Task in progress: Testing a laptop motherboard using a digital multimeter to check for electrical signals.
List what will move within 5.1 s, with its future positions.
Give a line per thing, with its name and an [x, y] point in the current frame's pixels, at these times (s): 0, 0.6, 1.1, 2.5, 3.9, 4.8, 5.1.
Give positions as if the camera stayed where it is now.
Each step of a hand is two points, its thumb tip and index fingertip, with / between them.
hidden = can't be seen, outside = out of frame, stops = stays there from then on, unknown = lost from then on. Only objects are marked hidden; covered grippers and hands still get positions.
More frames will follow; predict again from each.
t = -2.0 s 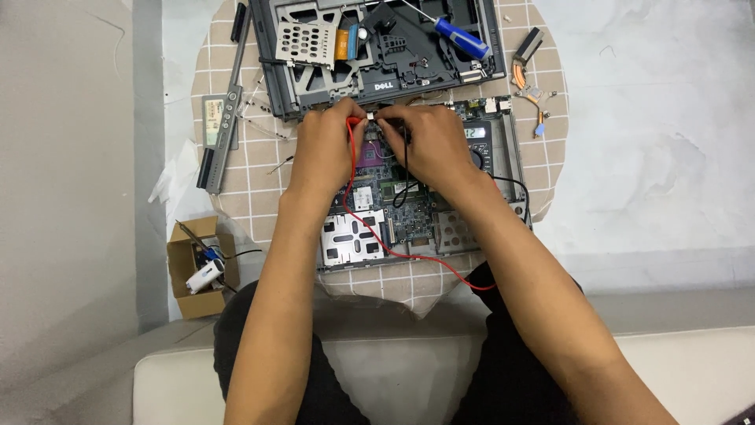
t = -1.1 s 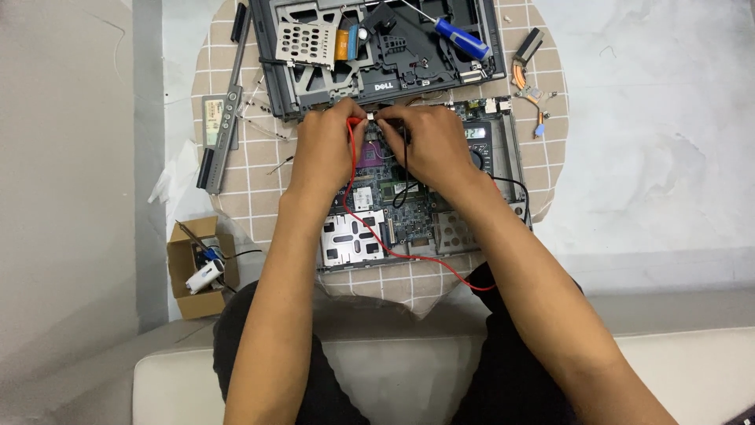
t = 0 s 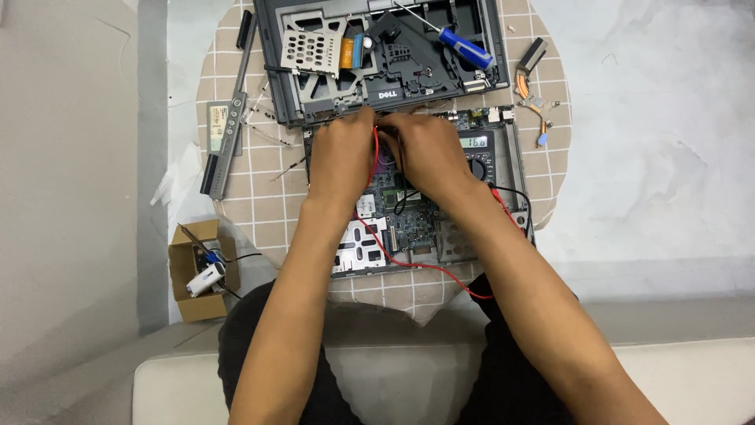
red multimeter probe: [375, 130] [373, 131] [373, 132] [356, 126] [347, 124] [356, 132] [359, 133]
black multimeter probe: [392, 132] [389, 132] [390, 133] [399, 130] [419, 129] [407, 137] [406, 137]
right hand: [386, 132]/[379, 122] [385, 133]/[378, 126] [386, 133]/[377, 127] [389, 132]/[381, 124] [400, 122]/[394, 115] [396, 140]/[396, 130] [395, 142]/[396, 131]

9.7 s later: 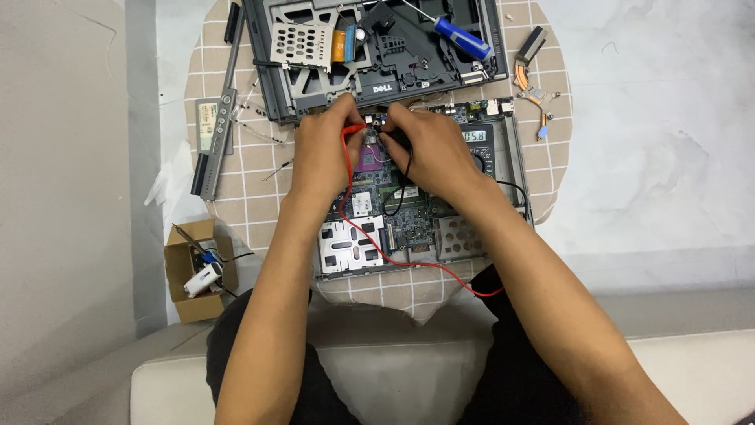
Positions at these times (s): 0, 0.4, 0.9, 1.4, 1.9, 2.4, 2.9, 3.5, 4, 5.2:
red multimeter probe: [353, 129] [354, 128] [353, 128] [353, 128] [353, 128] [353, 129] [324, 132] [343, 154] stops
black multimeter probe: [398, 137] [398, 136] [398, 135] [398, 136] [399, 136] [399, 137] [418, 121] [404, 154] stops
left hand: [363, 134]/[361, 126] [363, 135]/[361, 125] [363, 134]/[361, 127] [364, 132]/[361, 125] [362, 135]/[360, 127] [362, 134]/[361, 126] [346, 135]/[337, 128] [358, 163]/[354, 152] [358, 164]/[353, 153] [361, 166]/[353, 158]
right hand: [387, 138]/[386, 130] [387, 139]/[387, 131] [388, 139]/[388, 129] [387, 139]/[387, 129] [387, 139]/[387, 129] [386, 139]/[386, 129] [401, 125]/[404, 114] [388, 157]/[391, 153] [387, 158]/[387, 151] [383, 162]/[390, 154]

